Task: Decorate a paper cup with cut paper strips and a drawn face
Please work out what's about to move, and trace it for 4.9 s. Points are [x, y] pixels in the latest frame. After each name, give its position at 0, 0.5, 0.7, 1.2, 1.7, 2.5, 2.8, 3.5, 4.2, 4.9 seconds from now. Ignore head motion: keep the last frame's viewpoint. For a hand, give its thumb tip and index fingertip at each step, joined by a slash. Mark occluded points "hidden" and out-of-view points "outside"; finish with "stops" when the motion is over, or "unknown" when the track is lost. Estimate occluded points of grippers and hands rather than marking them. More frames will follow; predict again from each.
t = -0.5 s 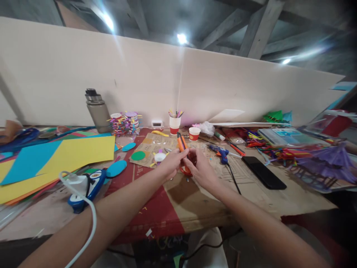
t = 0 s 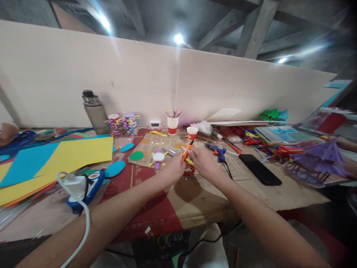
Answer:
bunch of orange and black pens: [186, 153] [156, 139] [158, 141] [160, 142] [158, 143] [163, 144] stops
left hand: [184, 164]/[188, 163] [165, 145]/[163, 142] [167, 147]/[164, 144] [169, 149]/[167, 147] [169, 149]/[165, 148] [171, 151]/[169, 150] stops
right hand: [186, 152]/[188, 159] [239, 121]/[231, 133] [201, 143]/[195, 143] [195, 144]/[194, 147] [191, 154]/[192, 156] [197, 146]/[195, 148] [198, 144]/[195, 145] [214, 131]/[214, 134] [204, 145]/[203, 148] [203, 141]/[201, 143]

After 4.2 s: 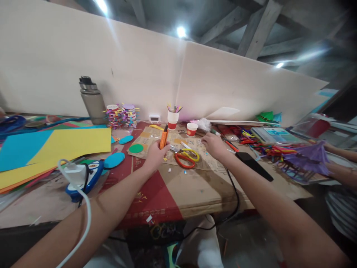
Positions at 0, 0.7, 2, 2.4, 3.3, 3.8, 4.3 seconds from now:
bunch of orange and black pens: [163, 138] [165, 139] [161, 139] [160, 138] [154, 138] [150, 134] [149, 134]
left hand: [172, 146]/[169, 145] [172, 146]/[170, 145] [168, 140]/[166, 139] [165, 136]/[164, 137] [159, 133]/[157, 135] [155, 129]/[153, 131] [155, 130]/[153, 133]
right hand: [204, 141]/[202, 144] [202, 138]/[200, 139] [151, 178]/[145, 186] [161, 171]/[149, 176] [143, 266]/[130, 235] [156, 248]/[136, 244] [164, 232]/[150, 222]

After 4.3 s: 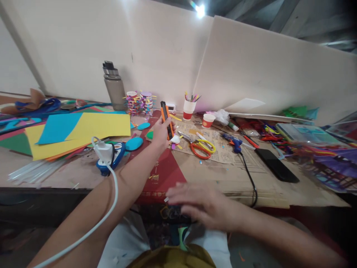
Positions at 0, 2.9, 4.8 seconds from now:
bunch of orange and black pens: [167, 121] [148, 120] [148, 120]
left hand: [172, 117]/[170, 119] [149, 112]/[149, 115] [148, 114]/[150, 116]
right hand: [183, 211]/[169, 200] [170, 124]/[167, 122] unknown

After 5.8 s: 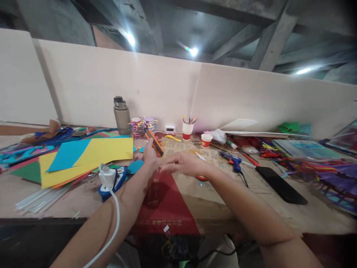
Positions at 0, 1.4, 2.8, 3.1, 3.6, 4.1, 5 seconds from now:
white paper disc with purple and yellow strips: [176, 161] [176, 161] [176, 161] [176, 161] [176, 161] [182, 151] [175, 144]
bunch of orange and black pens: [155, 144] [206, 154] hidden hidden hidden [211, 166] [211, 166]
scissors with red and yellow handles: [201, 177] [201, 177] [201, 177] [201, 177] [201, 177] [201, 177] [197, 167]
left hand: [154, 136]/[157, 138] [186, 150]/[185, 153] [180, 150]/[182, 152] [168, 139]/[170, 146] [171, 159]/[173, 160] [179, 148]/[179, 148] [176, 141]/[171, 144]
right hand: [163, 171]/[162, 177] [206, 156]/[206, 156] [203, 152]/[197, 155] [199, 153]/[195, 152] [192, 158]/[189, 161] unknown

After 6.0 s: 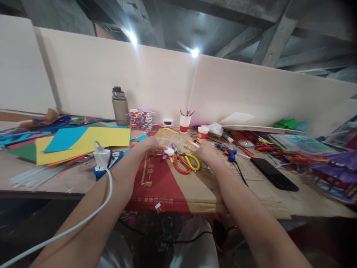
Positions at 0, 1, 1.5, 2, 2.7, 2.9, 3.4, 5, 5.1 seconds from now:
white paper disc with purple and yellow strips: [169, 152] [169, 152] [169, 152] [169, 152] [169, 152] [169, 152] [169, 148] [185, 138] [184, 139]
white marker with red end: [195, 144] [186, 136] [186, 136] [196, 134] [196, 136] [195, 140] [195, 139] hidden hidden
left hand: [166, 148]/[158, 145] [178, 134]/[175, 136] [179, 134]/[177, 137] [168, 127]/[165, 130] [162, 144]/[160, 144] [163, 142]/[159, 144] [167, 144]/[164, 145] [184, 139]/[184, 139] [184, 138]/[184, 138]
right hand: [196, 150]/[197, 149] [189, 137]/[190, 138] [191, 136]/[191, 138] [199, 132]/[200, 135] [200, 130]/[201, 134] [198, 131]/[200, 136] [186, 138]/[192, 141] [186, 139]/[193, 144] [186, 140]/[194, 145]

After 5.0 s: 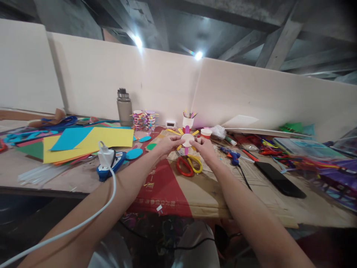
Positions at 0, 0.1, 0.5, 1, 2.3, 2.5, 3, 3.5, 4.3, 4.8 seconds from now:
white paper disc with purple and yellow strips: [187, 140] [186, 140] [187, 140] [178, 133] [179, 137] [179, 137] [177, 138] [178, 139] [179, 138] [182, 138]
white marker with red end: hidden hidden hidden hidden [199, 130] [199, 135] [199, 138] [197, 139] [200, 138] [201, 137]
left hand: [187, 141]/[186, 141] [186, 140]/[186, 140] [186, 139]/[186, 140] [176, 130]/[175, 135] [179, 134]/[178, 140] [179, 134]/[180, 139] [177, 135]/[177, 140] [179, 137]/[179, 140] [180, 138]/[181, 140] [183, 139]/[183, 138]

